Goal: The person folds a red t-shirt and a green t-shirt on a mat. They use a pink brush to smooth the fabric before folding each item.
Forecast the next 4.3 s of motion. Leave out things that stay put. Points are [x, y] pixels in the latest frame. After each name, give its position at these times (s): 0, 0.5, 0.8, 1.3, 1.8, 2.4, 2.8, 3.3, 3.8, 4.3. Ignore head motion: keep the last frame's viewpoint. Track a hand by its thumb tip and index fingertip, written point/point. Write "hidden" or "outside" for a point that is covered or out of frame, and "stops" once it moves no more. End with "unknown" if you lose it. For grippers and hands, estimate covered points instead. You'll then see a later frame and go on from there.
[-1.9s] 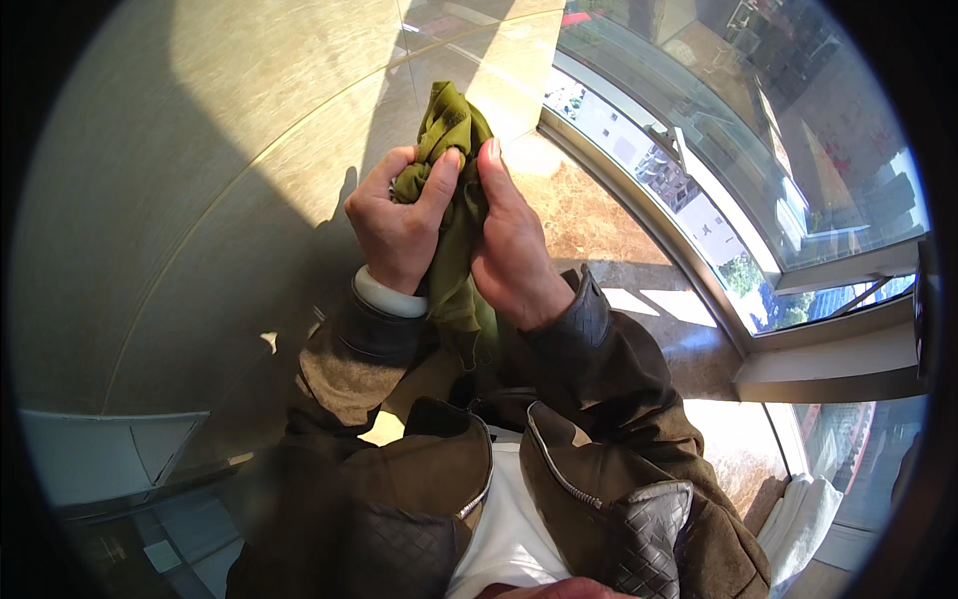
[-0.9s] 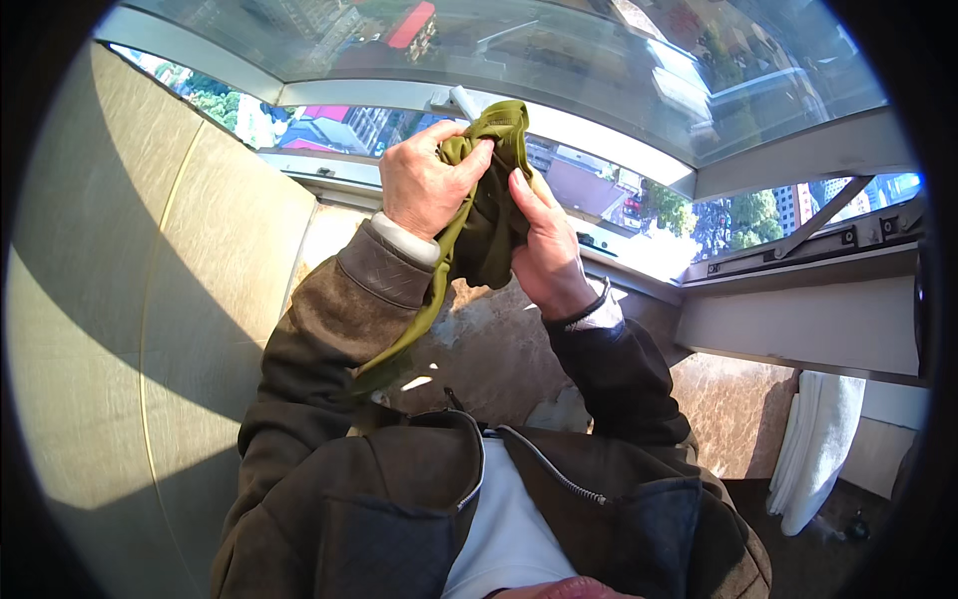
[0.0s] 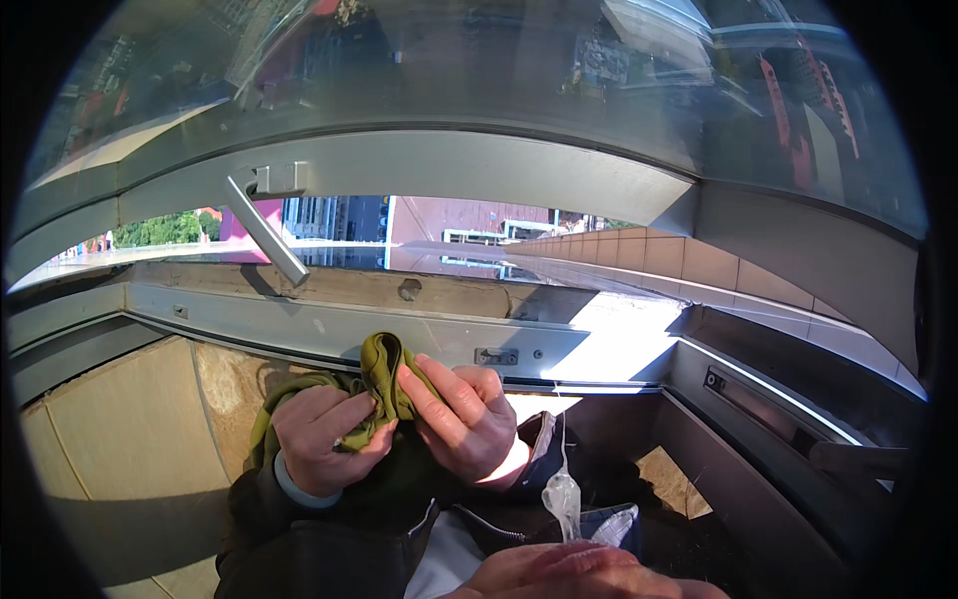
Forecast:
green t-shirt: [380, 392] [392, 391] [343, 428] [272, 563] [274, 595] [357, 597] outside outside outside [479, 579]
left hand: [385, 421]/[373, 403] [403, 427]/[386, 414] [335, 439]/[326, 415] [199, 550]/[188, 531] outside outside/[330, 587] outside outside outside [502, 579]/[491, 582]
right hand: [430, 415]/[408, 372] [437, 403]/[425, 356] [372, 447]/[332, 385] [296, 576]/[249, 547] [267, 584]/[261, 582] outside/[313, 577] [361, 598]/[351, 586] outside outside [469, 579]/[469, 573]

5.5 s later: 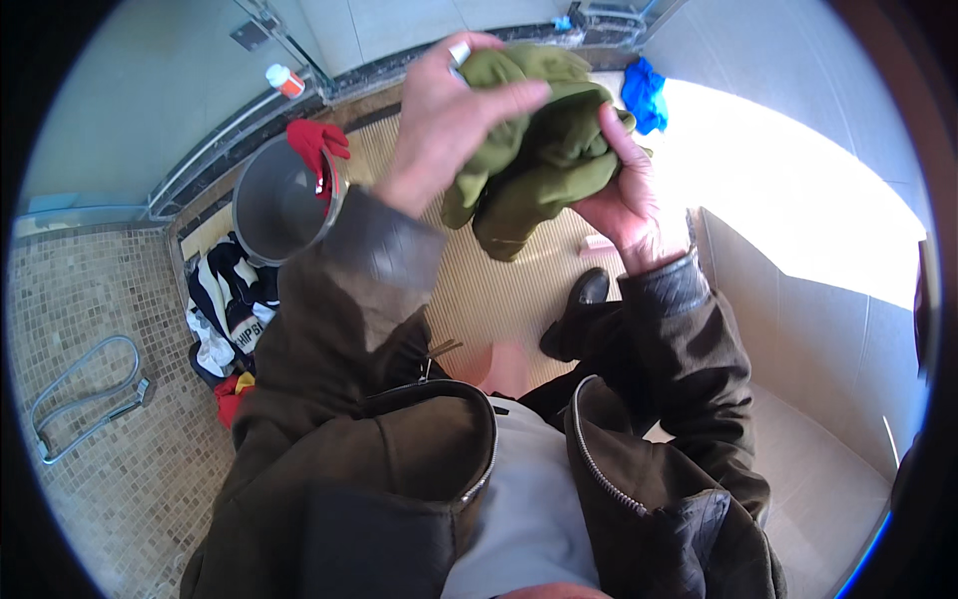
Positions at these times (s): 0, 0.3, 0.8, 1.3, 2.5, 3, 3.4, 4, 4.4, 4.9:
green t-shirt: [539, 142] [521, 105] [536, 81] [519, 95] [543, 66] [581, 73] [577, 73] [530, 90] [529, 102] [528, 100]
left hand: [541, 86]/[510, 61] [509, 44]/[499, 36] [554, 46]/[539, 54] [550, 33]/[539, 30] [572, 70]/[558, 82] [565, 113]/[548, 50] [615, 109]/[597, 94] [518, 22]/[515, 26] [536, 49]/[524, 44] [544, 92]/[530, 60]
right hand: [605, 107]/[563, 102] [594, 66]/[566, 60] [571, 43]/[521, 40] [494, 82]/[504, 53] [571, 57]/[539, 52] [633, 45]/[595, 34] [621, 58]/[585, 48] [572, 59]/[540, 57] [556, 93]/[595, 73] [587, 58]/[585, 42]

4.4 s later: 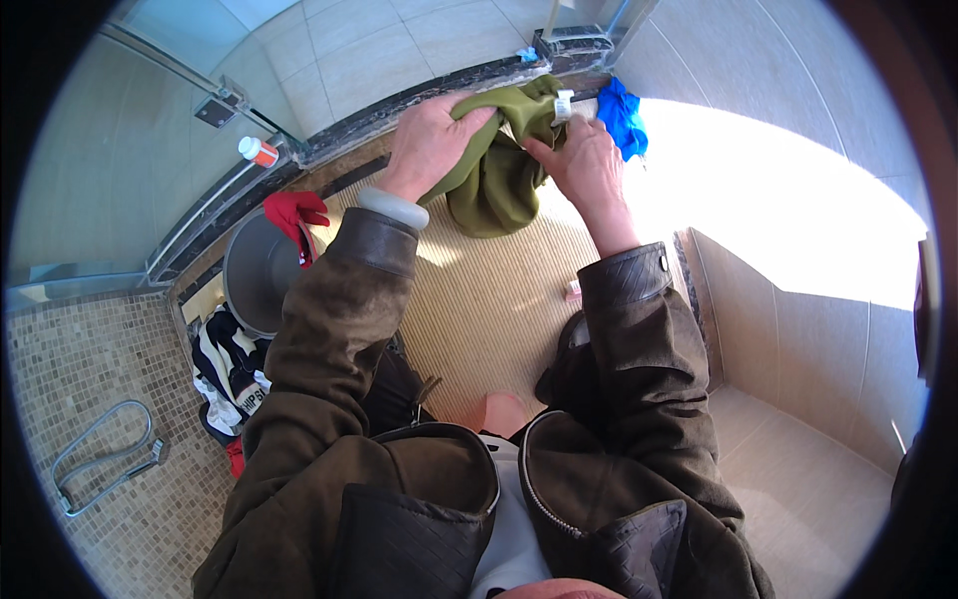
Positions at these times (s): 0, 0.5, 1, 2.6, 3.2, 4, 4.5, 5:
green t-shirt: [494, 162] [490, 163] [512, 148] [494, 187] [511, 156] [474, 162] [502, 193] [503, 160]
left hand: [492, 106]/[483, 99] [505, 153]/[491, 115] [466, 110]/[487, 83] [503, 154]/[510, 110] [451, 116]/[456, 92] [462, 75]/[459, 102] [508, 139]/[498, 116] [452, 138]/[441, 116]
right hand: [523, 147]/[562, 117] [546, 109]/[543, 91] [587, 99]/[560, 73] [498, 144]/[494, 147] [581, 96]/[570, 99] [497, 130]/[459, 115] [507, 131]/[519, 137] [582, 99]/[585, 99]

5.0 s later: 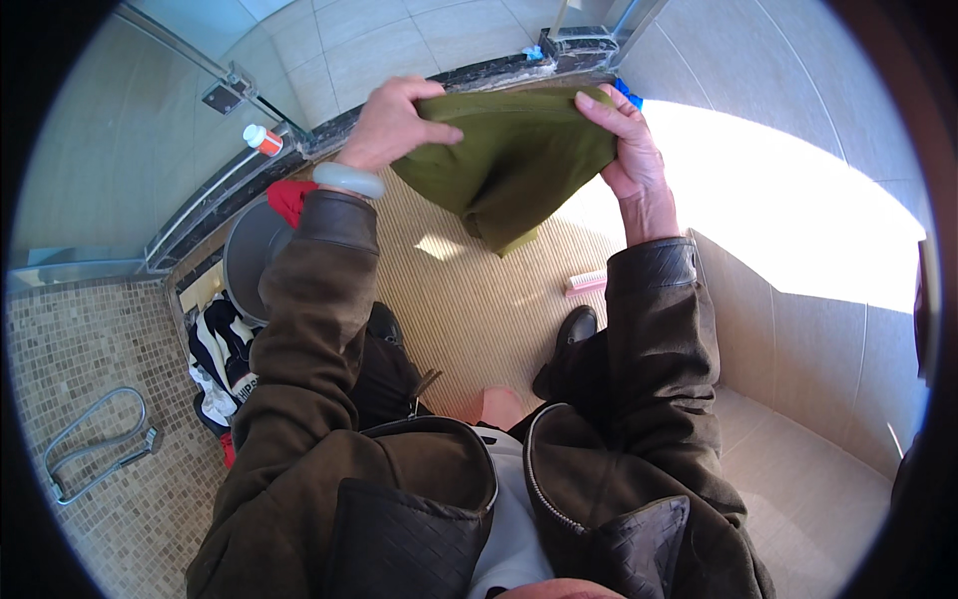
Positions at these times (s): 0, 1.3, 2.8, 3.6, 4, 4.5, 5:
green t-shirt: [506, 153] [487, 190] [499, 188] [549, 152] [515, 137] [491, 171] [551, 166]
left hand: [456, 131]/[445, 109] [447, 49]/[498, 77] [481, 75]/[506, 106] [475, 102]/[489, 98] [550, 125]/[525, 144] [483, 88]/[478, 108] [508, 206]/[509, 158]
right hand: [584, 95]/[587, 95] [468, 157]/[479, 139] [474, 161]/[488, 142] [656, 91]/[622, 69] [554, 111]/[502, 97] [497, 127]/[475, 115] [576, 121]/[564, 95]

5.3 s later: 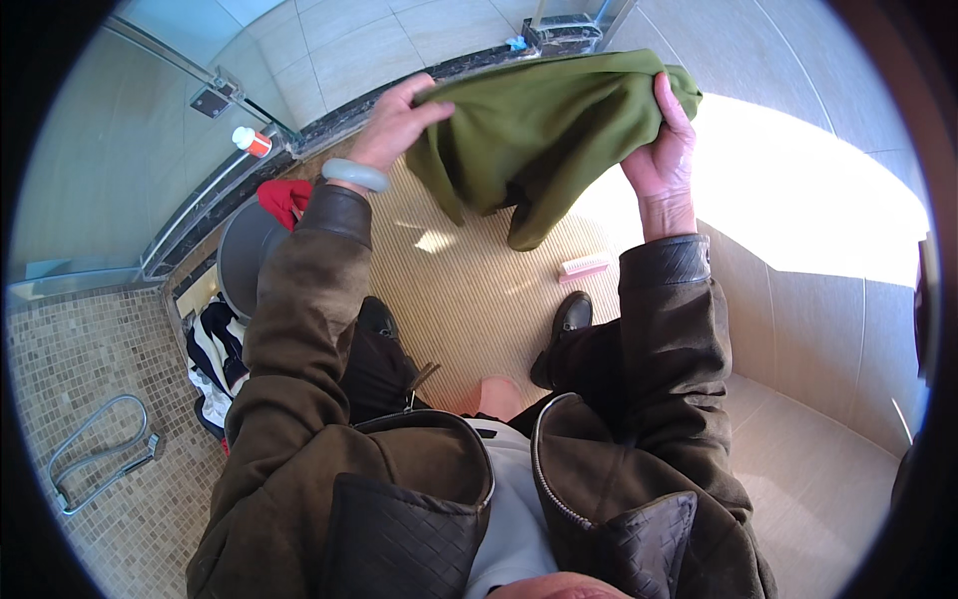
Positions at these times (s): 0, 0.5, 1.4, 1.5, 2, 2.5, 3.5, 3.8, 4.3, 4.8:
green t-shirt: [539, 132] [476, 162] [574, 145] [569, 145] [489, 123] [517, 69] [472, 184] stops
pink brush: [584, 267] [584, 267] [584, 267] [584, 267] [584, 267] [584, 267] [584, 267] [584, 267] [578, 276] [571, 286]
left hand: [457, 103]/[453, 91] [473, 67]/[457, 87] [429, 177]/[421, 142] [425, 191]/[424, 169] [289, 104]/[274, 87] [327, 150]/[304, 111] [394, 292]/[406, 287] [400, 289]/[411, 282] [405, 294]/[414, 278] [462, 288]/[482, 264]
right hand: [665, 74]/[634, 58] [507, 120]/[463, 115] unknown

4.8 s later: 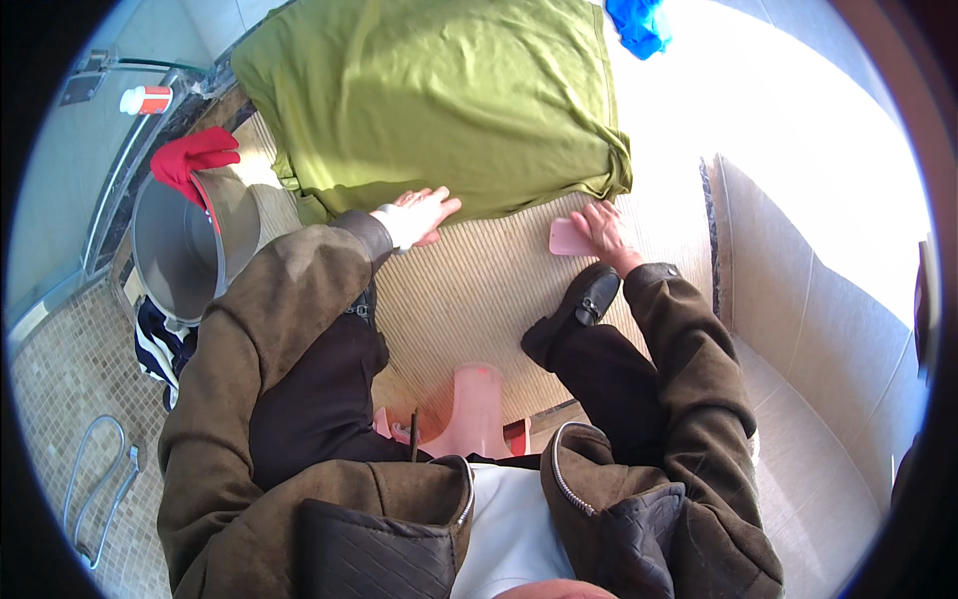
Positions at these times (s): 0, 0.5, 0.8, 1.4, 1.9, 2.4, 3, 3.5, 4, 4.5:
green t-shirt: [442, 105] [442, 105] [432, 118] [446, 139] [424, 151] stops
pink brush: [573, 237] [576, 163] [599, 178] [654, 187] [439, 199] [439, 182] [478, 174] [472, 183] [499, 195] [477, 203]
left hand: [429, 239]/[456, 205] [391, 234]/[425, 207] [381, 236]/[399, 220] [412, 275]/[421, 269] [403, 240]/[416, 200] [400, 244]/[414, 185] [397, 234]/[438, 209] [424, 263]/[447, 246] [426, 265]/[437, 256] [429, 254]/[440, 247]
right hand: [574, 230]/[577, 211] [557, 155]/[593, 154] [585, 175]/[599, 173] [642, 184]/[651, 178] [442, 216]/[460, 160] [429, 202]/[437, 159] [471, 192]/[488, 158] [471, 202]/[478, 168] [487, 214]/[508, 175] [471, 227]/[502, 185]

